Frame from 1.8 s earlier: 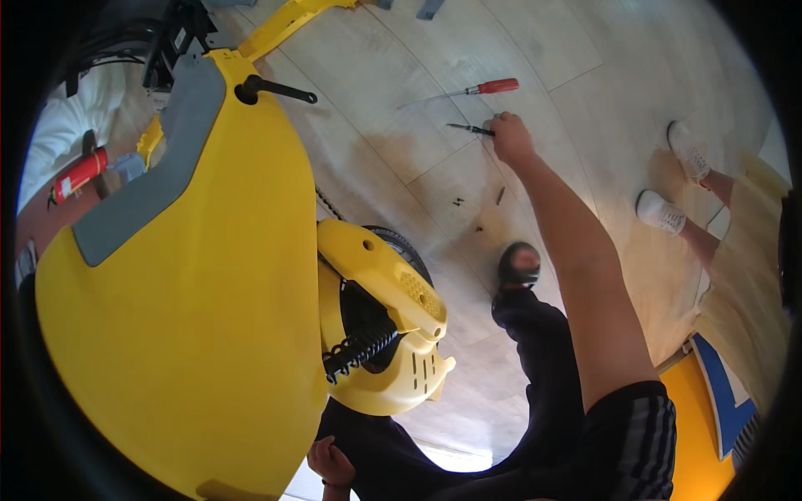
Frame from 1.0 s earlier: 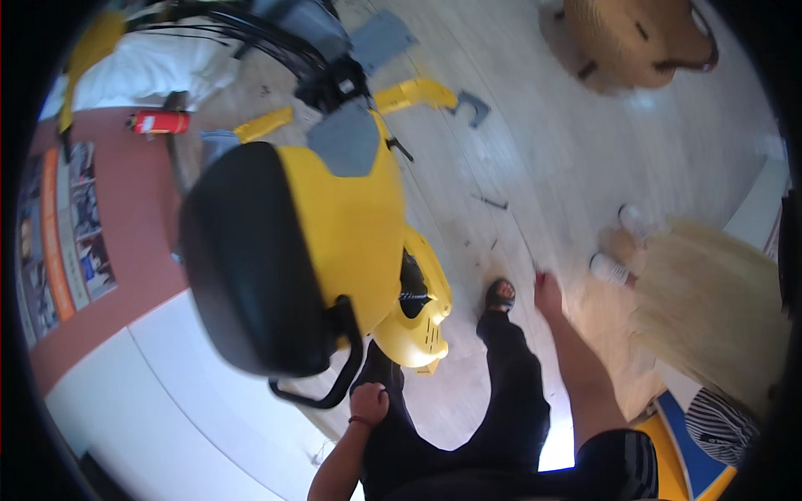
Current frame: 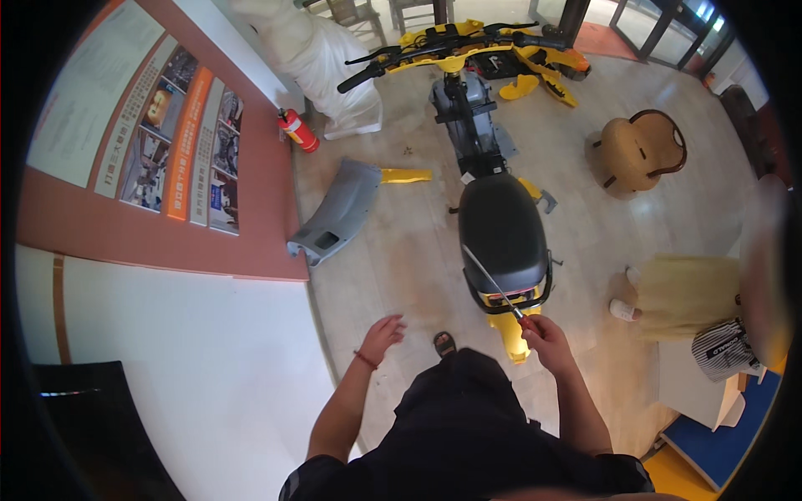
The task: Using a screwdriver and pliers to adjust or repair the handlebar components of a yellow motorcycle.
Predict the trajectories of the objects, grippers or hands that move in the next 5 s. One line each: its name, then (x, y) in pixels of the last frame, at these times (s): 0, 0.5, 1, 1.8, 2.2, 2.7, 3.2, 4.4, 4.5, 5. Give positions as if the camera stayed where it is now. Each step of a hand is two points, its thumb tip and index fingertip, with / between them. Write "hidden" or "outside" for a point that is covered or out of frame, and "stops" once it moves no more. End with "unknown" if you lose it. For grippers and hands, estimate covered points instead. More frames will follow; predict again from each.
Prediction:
red-handled screwdriver: (511, 307) (424, 252) (459, 170) (518, 84) (518, 77) (514, 72) (514, 69) (506, 41) (510, 41) (505, 46)
left hand: (394, 322)/(401, 318) (378, 211)/(393, 211) (424, 124)/(435, 128) (500, 70)/(508, 70) (502, 69)/(510, 69) (502, 69)/(509, 68) (503, 68)/(510, 66) (501, 54)/(506, 55) stops
right hand: (524, 333)/(523, 321) (449, 267)/(446, 256) (479, 194)/(480, 183) (522, 85)/(532, 77) (521, 75)/(530, 66) (516, 69)/(524, 58) (515, 66)/(521, 55) (507, 16)/(512, 12) (512, 19)/(518, 17) (506, 26)/(518, 30)

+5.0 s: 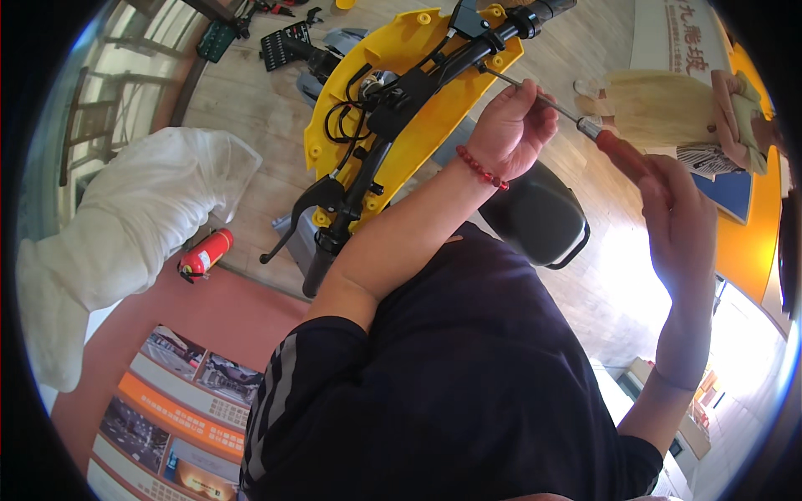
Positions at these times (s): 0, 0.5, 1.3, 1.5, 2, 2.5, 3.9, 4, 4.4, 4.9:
red-handled screwdriver: (580, 121) (586, 110) (580, 106) (576, 106) (578, 107) (586, 112) (593, 112) (593, 113) (587, 112) (568, 104)
left hand: (525, 85)/(537, 92) (534, 79)/(546, 86) (531, 75)/(543, 84) (525, 73)/(539, 83) (531, 74)/(544, 84) (538, 77)/(549, 86) (545, 77)/(558, 90) (544, 77)/(556, 91) (542, 76)/(553, 89) (525, 69)/(536, 78)
right hand: (647, 179)/(650, 162) (659, 178)/(667, 155) (644, 151)/(656, 135) (626, 157)/(641, 143) (640, 148)/(635, 123) (622, 146)/(622, 129) (639, 152)/(631, 118) (636, 153)/(629, 120) (630, 149)/(624, 120) (616, 152)/(612, 119)

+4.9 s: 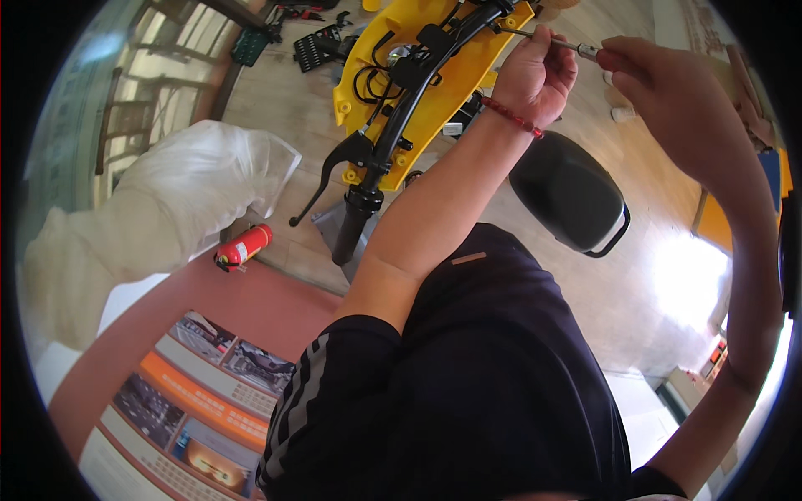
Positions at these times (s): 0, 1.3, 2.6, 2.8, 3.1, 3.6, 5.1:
red-handled screwdriver: (578, 48) (501, 207) (495, 190) (483, 193) (485, 196) (487, 191) (478, 196)
left hand: (534, 27)/(546, 34) (465, 169)/(480, 177) (452, 158)/(467, 163) (451, 160)/(463, 161) (449, 157)/(464, 163) (446, 154)/(463, 160) (438, 153)/(456, 160)
right hand: (628, 75)/(617, 48) (544, 261)/(541, 228) (553, 262)/(555, 227) (543, 265)/(541, 228) (542, 268)/(548, 225) (535, 247)/(544, 223) (520, 254)/(518, 219)

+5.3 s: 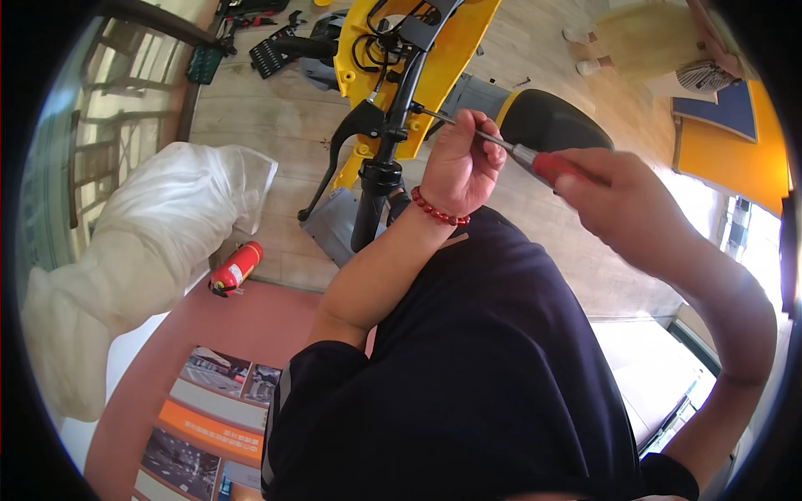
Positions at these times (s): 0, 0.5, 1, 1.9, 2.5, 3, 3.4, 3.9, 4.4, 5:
red-handled screwdriver: (514, 149) (515, 145) (516, 145) (510, 141) (512, 148) (500, 151) (505, 153) (493, 151) (485, 145) (491, 150)
left hand: (453, 113)/(475, 119) (453, 111)/(476, 118) (451, 113)/(474, 117) (449, 109)/(470, 115) (451, 115)/(473, 120) (445, 116)/(464, 124) (449, 121)/(467, 127) (442, 119)/(461, 125) stops
right hand: (566, 183)/(557, 174) (570, 176)/(562, 157) (573, 197)/(559, 152) (553, 173)/(554, 163) (572, 195)/(558, 163) (564, 214)/(555, 182) (564, 206)/(559, 180) (557, 222)/(541, 185) (552, 226)/(527, 175) (544, 208)/(531, 170)

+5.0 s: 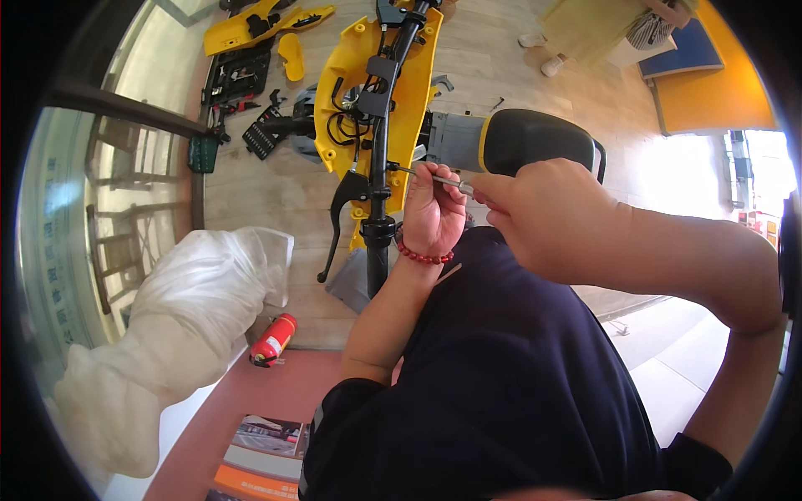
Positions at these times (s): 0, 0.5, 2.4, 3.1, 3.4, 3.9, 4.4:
red-handled screwdriver: (460, 185) (448, 193) (534, 108) (531, 99) (531, 99) (533, 99) (534, 109)
motorcycle handlebar with yellow cover: (381, 93) (381, 93) (345, 106) (347, 121) (357, 108) (368, 104) (378, 95)
left hand: (416, 170)/(431, 170) (410, 172)/(427, 174) (342, 236)/(319, 229) (365, 258)/(341, 254) (373, 254)/(346, 250) (332, 251)/(318, 244) (326, 263)/(314, 254)
right hand: (513, 221)/(495, 192) (501, 247)/(498, 219) (564, 144)/(557, 139) (559, 131)/(553, 126) (559, 134)/(553, 130) (559, 136)/(554, 133) (556, 152)/(551, 147)

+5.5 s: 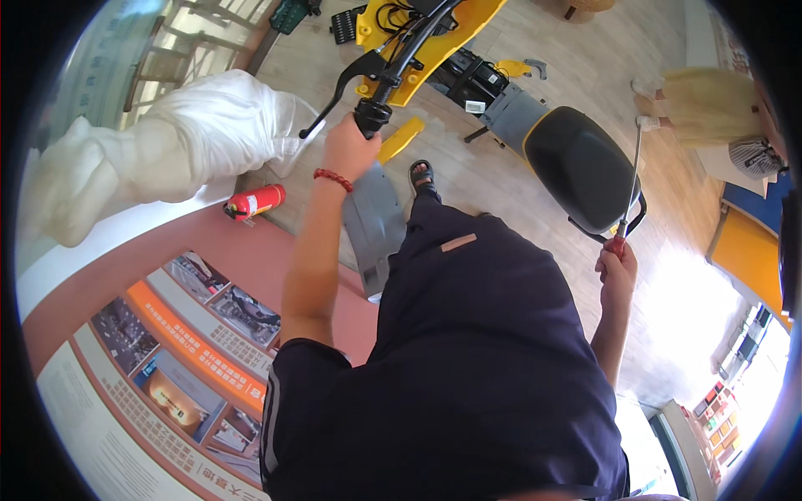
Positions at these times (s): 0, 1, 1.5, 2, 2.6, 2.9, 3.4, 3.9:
red-handled screwdriver: (628, 209) (626, 204) (574, 282) (539, 311) (550, 310) (554, 300) (574, 276) (565, 277)
motorcycle handlebar with yellow cover: (429, 19) (435, 12) (425, 5) (429, 4) (431, 2) outside (436, 12) (428, 14)
left hand: (378, 132)/(363, 122) (374, 136)/(330, 90) (370, 130)/(328, 86) (450, 236)/(448, 219) (381, 132)/(357, 108) (370, 119)/(342, 86) (377, 122)/(351, 88) (373, 121)/(349, 87)
right hand: (604, 251)/(604, 245) (603, 246)/(603, 239) (556, 305)/(554, 305) (525, 326)/(524, 326) (535, 323)/(535, 325) (545, 318)/(546, 320) (562, 299)/(561, 301) (553, 295)/(553, 297)

